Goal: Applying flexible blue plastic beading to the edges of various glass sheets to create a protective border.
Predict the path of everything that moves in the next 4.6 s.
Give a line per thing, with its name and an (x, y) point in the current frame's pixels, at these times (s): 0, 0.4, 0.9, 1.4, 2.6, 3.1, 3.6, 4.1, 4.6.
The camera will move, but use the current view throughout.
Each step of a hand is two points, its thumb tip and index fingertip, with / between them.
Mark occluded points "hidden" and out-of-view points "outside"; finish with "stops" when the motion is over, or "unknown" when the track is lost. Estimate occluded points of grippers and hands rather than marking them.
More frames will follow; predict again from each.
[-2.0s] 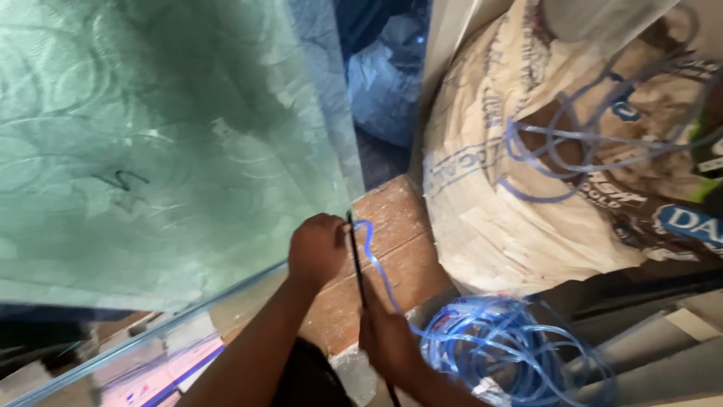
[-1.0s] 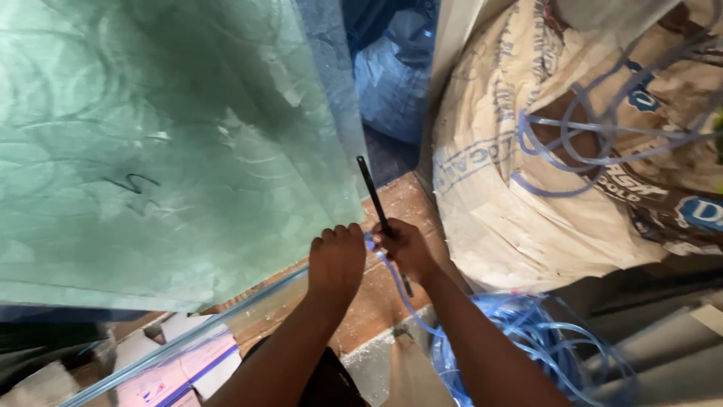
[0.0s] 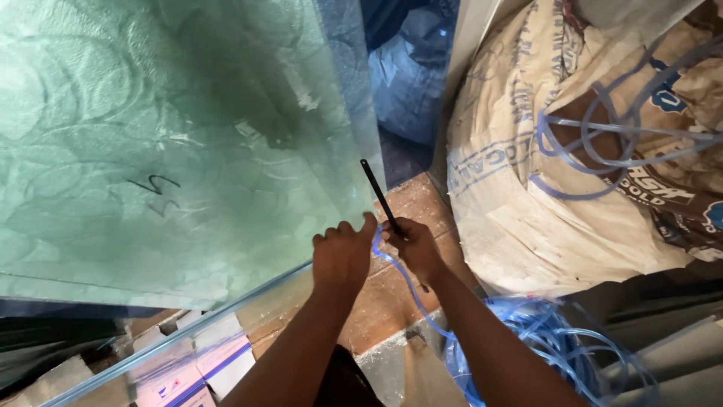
black hacksaw blade: (393, 224) (392, 222) (414, 219) (397, 250) (412, 229) (395, 226) (397, 223) (394, 221) (403, 223)
clear patterned glass sheet: (232, 322) (229, 322) (229, 319) (234, 315) (239, 314) (242, 312) (245, 312) (240, 311) (223, 326)
blue plastic beading strip: (381, 253) (381, 256) (386, 248) (386, 225) (387, 241) (390, 245) (391, 242) (388, 242) (385, 253)
left hand: (356, 240)/(362, 216) (365, 236)/(361, 231) (368, 234)/(368, 229) (367, 224)/(366, 223) (360, 233)/(354, 224) (366, 234)/(357, 233) (373, 235)/(359, 215) (340, 238)/(339, 239) (363, 239)/(357, 231)
right hand: (384, 234)/(382, 230) (383, 230)/(383, 225) (398, 228)/(394, 215) (387, 248)/(388, 219) (404, 237)/(402, 217) (384, 235)/(381, 230) (383, 224)/(378, 219) (379, 226)/(376, 219) (378, 229)/(377, 221)

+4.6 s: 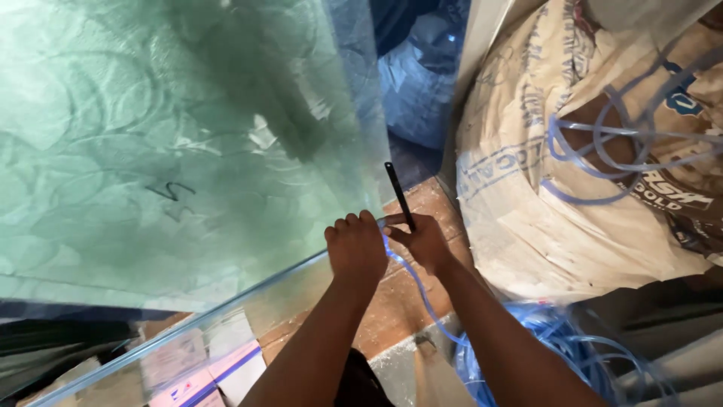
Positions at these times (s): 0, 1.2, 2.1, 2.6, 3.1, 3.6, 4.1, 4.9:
black hacksaw blade: (410, 224) hidden hidden hidden hidden (50, 389) (253, 346) (167, 329)
clear patterned glass sheet: (232, 326) outside (143, 205) outside hidden hidden hidden hidden
blue plastic beading strip: (392, 253) (128, 382) outside outside hidden hidden outside outside
left hand: (370, 239)/(364, 231) outside (91, 370)/(84, 372) outside unknown

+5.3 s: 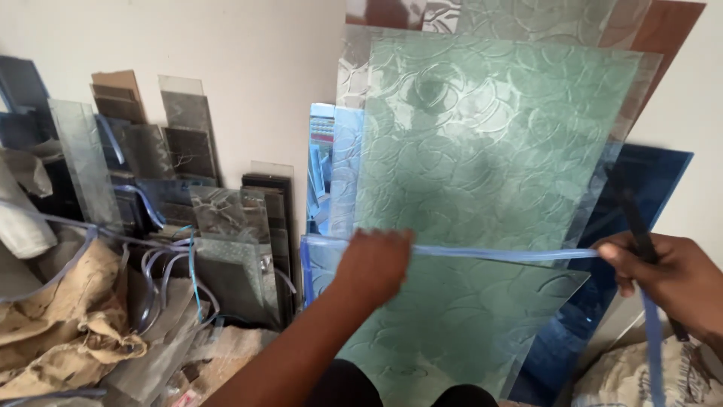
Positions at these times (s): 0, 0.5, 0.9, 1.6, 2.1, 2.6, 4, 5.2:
black hacksaw blade: (644, 243) (624, 259) (598, 255) (613, 251) (653, 267) (652, 337) (634, 372) (673, 388)
clear patterned glass sheet: (429, 322) (431, 322) (428, 314) (423, 317) (432, 313) (424, 312) (425, 296) (426, 286)
blue plastic beading strip: (497, 254) (529, 260) (527, 258) (556, 264) (608, 270) (622, 276) (625, 283) (619, 268)
left hand: (404, 279)/(400, 247) (466, 273)/(472, 246) (466, 263)/(462, 255) (530, 285)/(520, 259) (585, 296)/(564, 260) (595, 267)/(588, 259) (610, 247)/(600, 251) (597, 273)/(580, 246)
right hand: (601, 251)/(599, 256) (589, 276)/(607, 275) (575, 266)/(615, 274) (571, 267)/(613, 283) (631, 256)/(618, 272) (643, 333)/(673, 284) (621, 365)/(636, 307) (634, 374)/(672, 350)

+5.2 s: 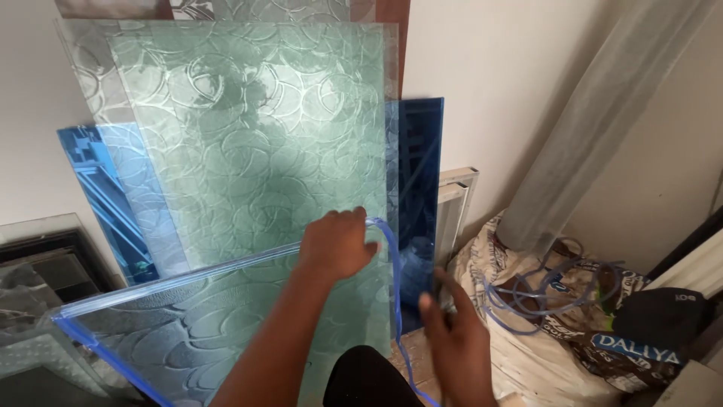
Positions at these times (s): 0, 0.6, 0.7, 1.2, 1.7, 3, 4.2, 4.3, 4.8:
black hacksaw blade: (443, 300) (402, 228) (396, 242) (345, 312) (319, 358) outside (327, 367) (329, 364) (330, 372)
clear patterned glass sheet: (249, 328) (245, 328) (241, 328) (207, 317) (172, 371) outside outside outside outside
blue plastic beading strip: (386, 232) (381, 226) (373, 231) (315, 232) (263, 253) outside outside outside outside
left hand: (375, 242)/(358, 228) (345, 234)/(350, 233) (347, 231)/(351, 231) (280, 221)/(266, 203) (221, 264)/(191, 235) outside outside outside outside
right hand: (421, 304)/(434, 273) (385, 229)/(386, 236) (382, 237)/(378, 243) (334, 312)/(339, 301) (308, 370)/(313, 365) outside (319, 386)/(326, 381) (319, 379)/(324, 374) (316, 387)/(322, 374)

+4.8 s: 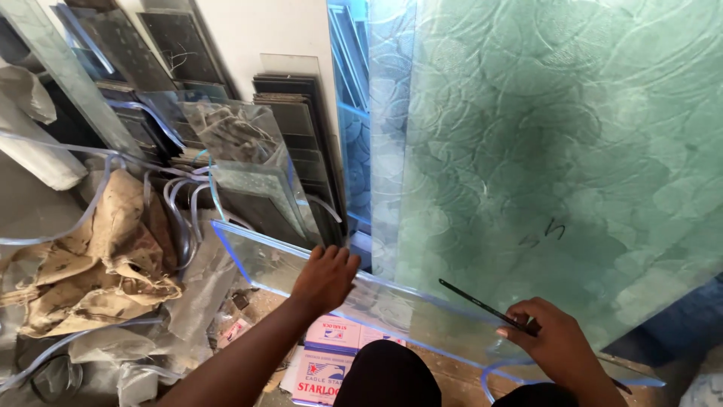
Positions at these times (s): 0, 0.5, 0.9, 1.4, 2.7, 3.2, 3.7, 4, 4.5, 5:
black hacksaw blade: (522, 328) (512, 329) (505, 307) (506, 308) (592, 329) (634, 342) (675, 355) (687, 365) (687, 372) outside
clear patterned glass sheet: (407, 314) (404, 316) (404, 307) (398, 306) (403, 300) (411, 301) (415, 308) (417, 308) (430, 309) (448, 314)
blue plastic beading strip: (418, 294) (427, 302) (444, 302) (447, 304) (539, 323) (630, 354) (626, 360) (627, 359) (660, 378) (653, 368)
left hand: (353, 284)/(350, 264) (381, 296)/(375, 281) (407, 295)/(412, 286) (420, 302)/(415, 290) (508, 314)/(508, 315) (539, 326)/(542, 318) (572, 346)/(576, 330) (576, 349)/(596, 334) (586, 360)/(595, 348) (617, 354)/(621, 355)
right hand: (497, 329)/(511, 320) (488, 337)/(503, 330) (472, 313)/(504, 319) (469, 310)/(500, 314) (551, 327)/(581, 336) (672, 386)/(697, 392) (644, 364)/(684, 383) (643, 370)/(687, 388) (674, 384)/(676, 372) outside/(686, 384)

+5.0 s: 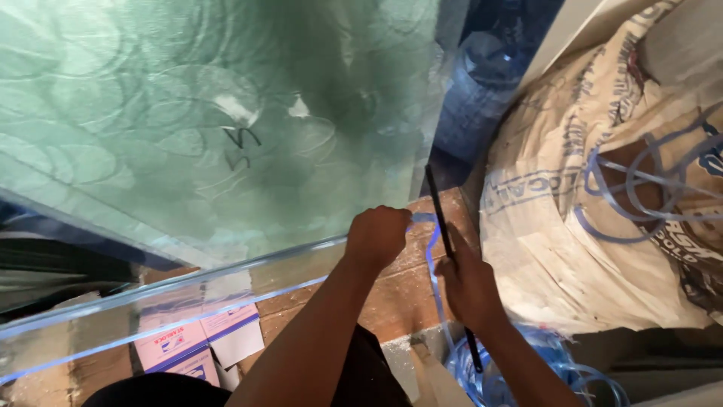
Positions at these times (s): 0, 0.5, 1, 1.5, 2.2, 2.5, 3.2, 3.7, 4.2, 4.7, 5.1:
black hacksaw blade: (451, 258) (433, 240) (426, 227) (440, 268) (426, 282) (422, 267) (437, 291) (426, 241) (433, 293) (423, 262) (473, 250)
clear patterned glass sheet: (226, 292) (228, 291) (233, 286) (232, 280) (240, 285) (237, 288) (230, 289) (223, 293) (218, 297) (231, 287) (241, 286)
blue plastic beading strip: (429, 223) (435, 225) (433, 217) (440, 223) (431, 229) (433, 225) (423, 229) (417, 247) (416, 258) (423, 229) (416, 247)
left hand: (400, 228)/(404, 224) (402, 230)/(400, 210) (407, 224)/(403, 209) (406, 223)/(409, 215) (409, 224)/(408, 224) (408, 221)/(411, 219) (407, 220)/(407, 218) (406, 228)/(415, 222) (413, 223)/(412, 222) (415, 223)/(413, 223) (397, 235)/(393, 225)
right hand: (445, 259)/(450, 225) (430, 253)/(432, 217) (427, 252)/(430, 214) (441, 295)/(444, 253) (426, 309)/(433, 265) (419, 274)/(426, 236) (437, 316)/(444, 274) (424, 248)/(425, 212) (429, 324)/(434, 278) (417, 278)/(426, 242) (460, 257)/(459, 244)

